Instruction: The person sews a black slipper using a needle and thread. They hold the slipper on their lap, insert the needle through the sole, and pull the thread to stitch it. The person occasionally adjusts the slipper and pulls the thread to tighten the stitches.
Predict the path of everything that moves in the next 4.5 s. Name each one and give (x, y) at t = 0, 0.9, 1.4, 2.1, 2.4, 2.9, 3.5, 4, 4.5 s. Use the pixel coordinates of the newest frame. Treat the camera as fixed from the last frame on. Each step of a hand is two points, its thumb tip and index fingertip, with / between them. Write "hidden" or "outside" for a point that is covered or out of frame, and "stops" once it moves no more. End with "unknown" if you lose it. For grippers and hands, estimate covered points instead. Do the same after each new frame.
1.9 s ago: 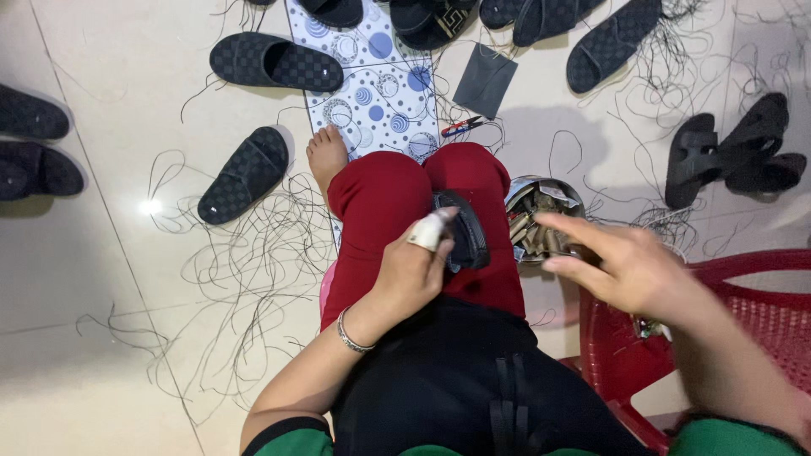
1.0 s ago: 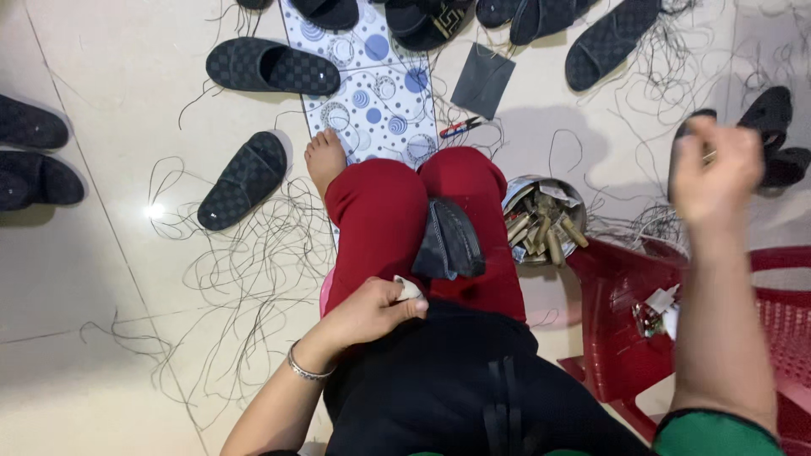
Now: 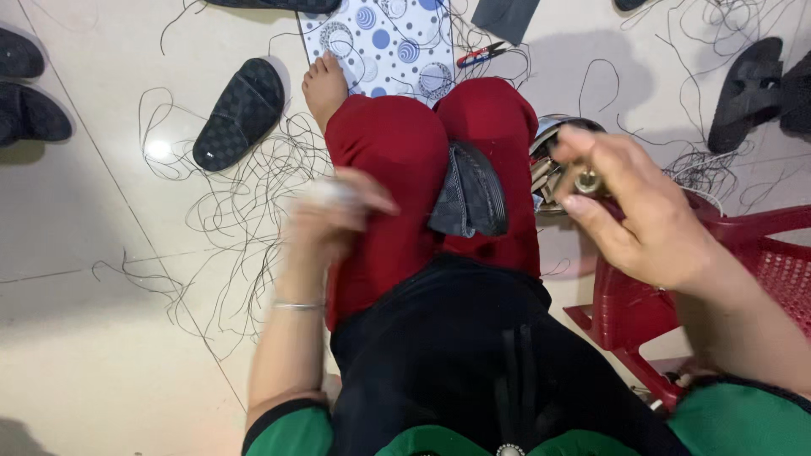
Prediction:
black checkered slipper: (469, 191) (489, 180) (478, 191) (478, 191) (478, 191) (478, 191) (489, 190) (476, 200) (476, 200)
sewing awl needle: (587, 181) (498, 202) (497, 216) (558, 208) (521, 216) (558, 219) (607, 224) (577, 250) (575, 228)
black sewing thread: hidden hidden hidden hidden (384, 220) (385, 223) (552, 218) (521, 246) hidden
left hand: (333, 195)/(359, 192) (508, 227)/(491, 161) (474, 234)/(475, 225) (468, 221)/(459, 180) (481, 237)/(472, 194) (491, 242)/(480, 194) (468, 209)/(470, 152) (455, 214)/(444, 180) (446, 266)/(437, 271)
right hand: (564, 207)/(552, 152) (522, 212)/(521, 202) (508, 222)/(513, 210) (577, 222)/(548, 195) (562, 222)/(519, 205) (539, 223)/(526, 220) (613, 239)/(576, 196) (529, 259)/(510, 248) (735, 93)/(741, 67)

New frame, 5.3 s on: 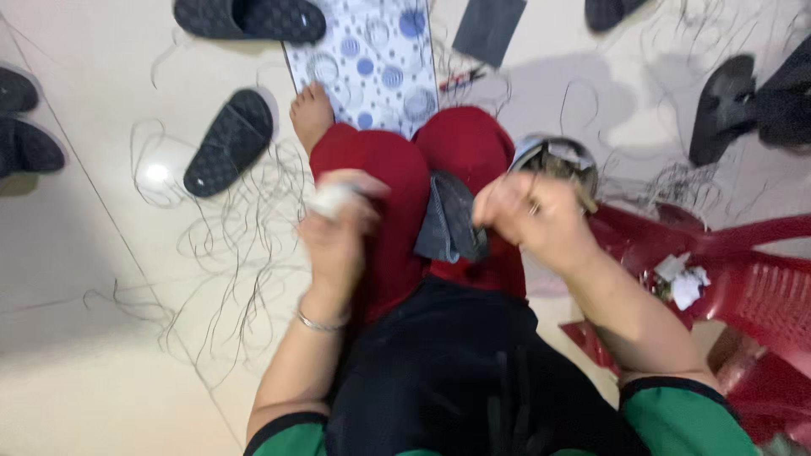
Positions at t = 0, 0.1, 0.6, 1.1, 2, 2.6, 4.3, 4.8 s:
black checkered slipper: (451, 219) (444, 191) (469, 213) (483, 193) (485, 207) (478, 196) (482, 215) (482, 215)
sewing awl needle: (533, 208) (501, 253) (510, 208) (550, 236) (516, 264) (505, 251) hidden (573, 272)
black sewing thread: hidden hidden (409, 259) (352, 244) (376, 270) (376, 270) (436, 255) (328, 230)
left hand: (366, 196)/(375, 183) (448, 240)/(447, 210) (343, 258)/(369, 267) (194, 270)/(231, 287) (507, 289)/(498, 212) (509, 273)/(501, 203) (418, 264)/(413, 262) (256, 198)/(305, 208)
right hand: (487, 194)/(483, 223) (451, 242)/(451, 249) (498, 216)/(485, 190) (536, 220)/(533, 208) (546, 276)/(521, 261) (520, 265)/(519, 250) (716, 179)/(707, 192) (535, 266)/(525, 275)

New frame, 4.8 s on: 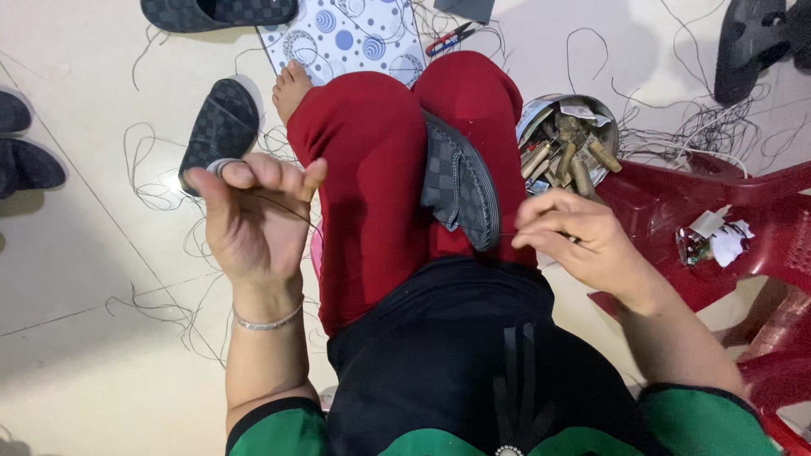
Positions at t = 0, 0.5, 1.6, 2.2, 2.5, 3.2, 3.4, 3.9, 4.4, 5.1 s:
sewing awl needle: (573, 238) (564, 242) (506, 214) (607, 242) (571, 247) (638, 191) outside (742, 173) (614, 211) (552, 217)
black sewing thread: (285, 208) hidden (352, 223) (539, 229) (523, 225) (492, 218) (460, 222) (366, 235) (362, 225) (357, 211)
left hand: (197, 176)/(251, 183) (490, 258)/(485, 229) (478, 243)/(470, 191) (469, 220)/(472, 184) (476, 224)/(478, 186) (457, 251)/(451, 225) (426, 273)/(405, 274) (251, 154)/(295, 163) (418, 234)/(424, 239) (505, 245)/(481, 171)
right hand: (529, 234)/(519, 246) (527, 253)/(516, 227) (513, 228)/(510, 204) (615, 259)/(575, 219) (533, 252)/(533, 273) (632, 166)/(634, 168) (801, 119)/outside (539, 221)/(517, 253) (555, 225)/(563, 179) (570, 238)/(521, 208)

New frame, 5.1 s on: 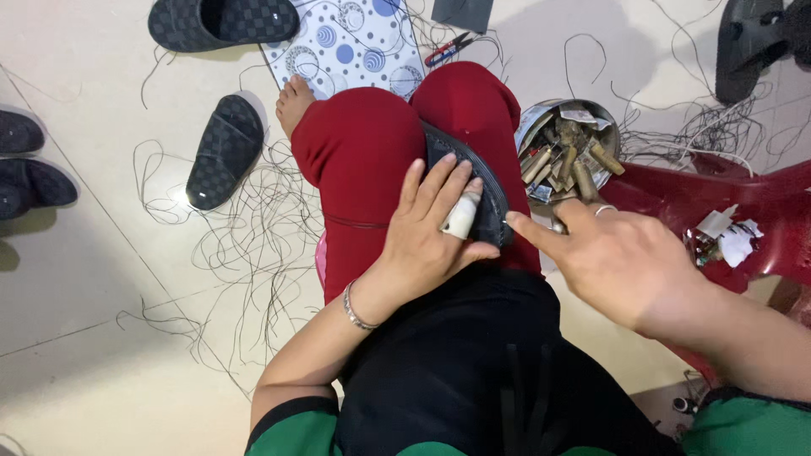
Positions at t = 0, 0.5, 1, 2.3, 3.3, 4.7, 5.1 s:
black checkered slipper: (469, 184) (461, 186) (461, 186) (461, 186) (456, 169) (459, 182) (467, 188)
sewing awl needle: (547, 223) (507, 219) (500, 222) hidden (574, 249) (501, 217) (603, 219)
black sewing thread: (355, 223) (356, 229) (364, 241) hidden hidden (360, 227) (534, 214)
left hand: (501, 252)/(476, 180) (459, 250)/(452, 245) (481, 283)/(476, 277) (431, 241)/(439, 215) (499, 258)/(490, 209) (474, 263)/(479, 247) (460, 211)/(461, 177)
right hand: (566, 243)/(517, 215) (512, 230)/(515, 204) (507, 231)/(507, 211) (585, 160)/(567, 190) (529, 240)/(526, 250) (512, 222)/(502, 187) (613, 240)/(568, 202)

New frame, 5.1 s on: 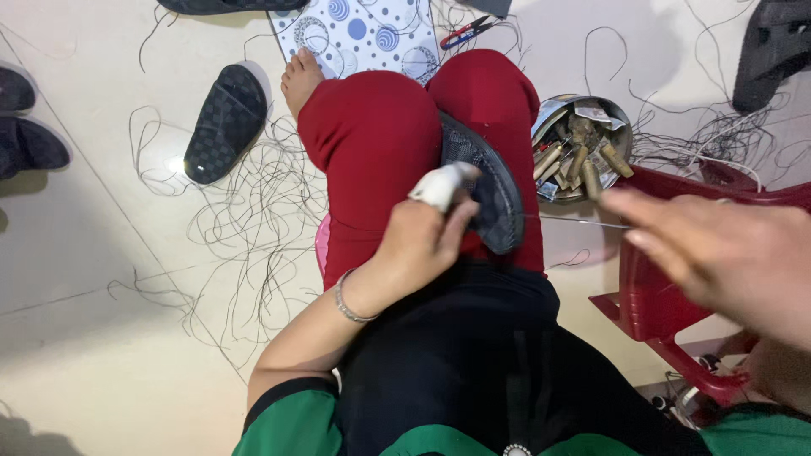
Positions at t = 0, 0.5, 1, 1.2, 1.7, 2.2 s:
sewing awl needle: (621, 227) (719, 274) (577, 235) (540, 256) (771, 137) hidden
black sewing thread: (551, 218) (532, 225) (513, 232) (477, 232) (440, 218) (405, 206)
left hand: (473, 208)/(477, 173) (443, 196)/(444, 169) (451, 213)/(457, 186) (472, 230)/(474, 180) (444, 284)/(439, 279) (292, 156)/(341, 160)
right hand: (628, 248)/(587, 207) (668, 288)/(655, 300) (543, 240)/(526, 247) (501, 243)/(489, 235) (715, 122)/(749, 81) (554, 188)/(545, 233)

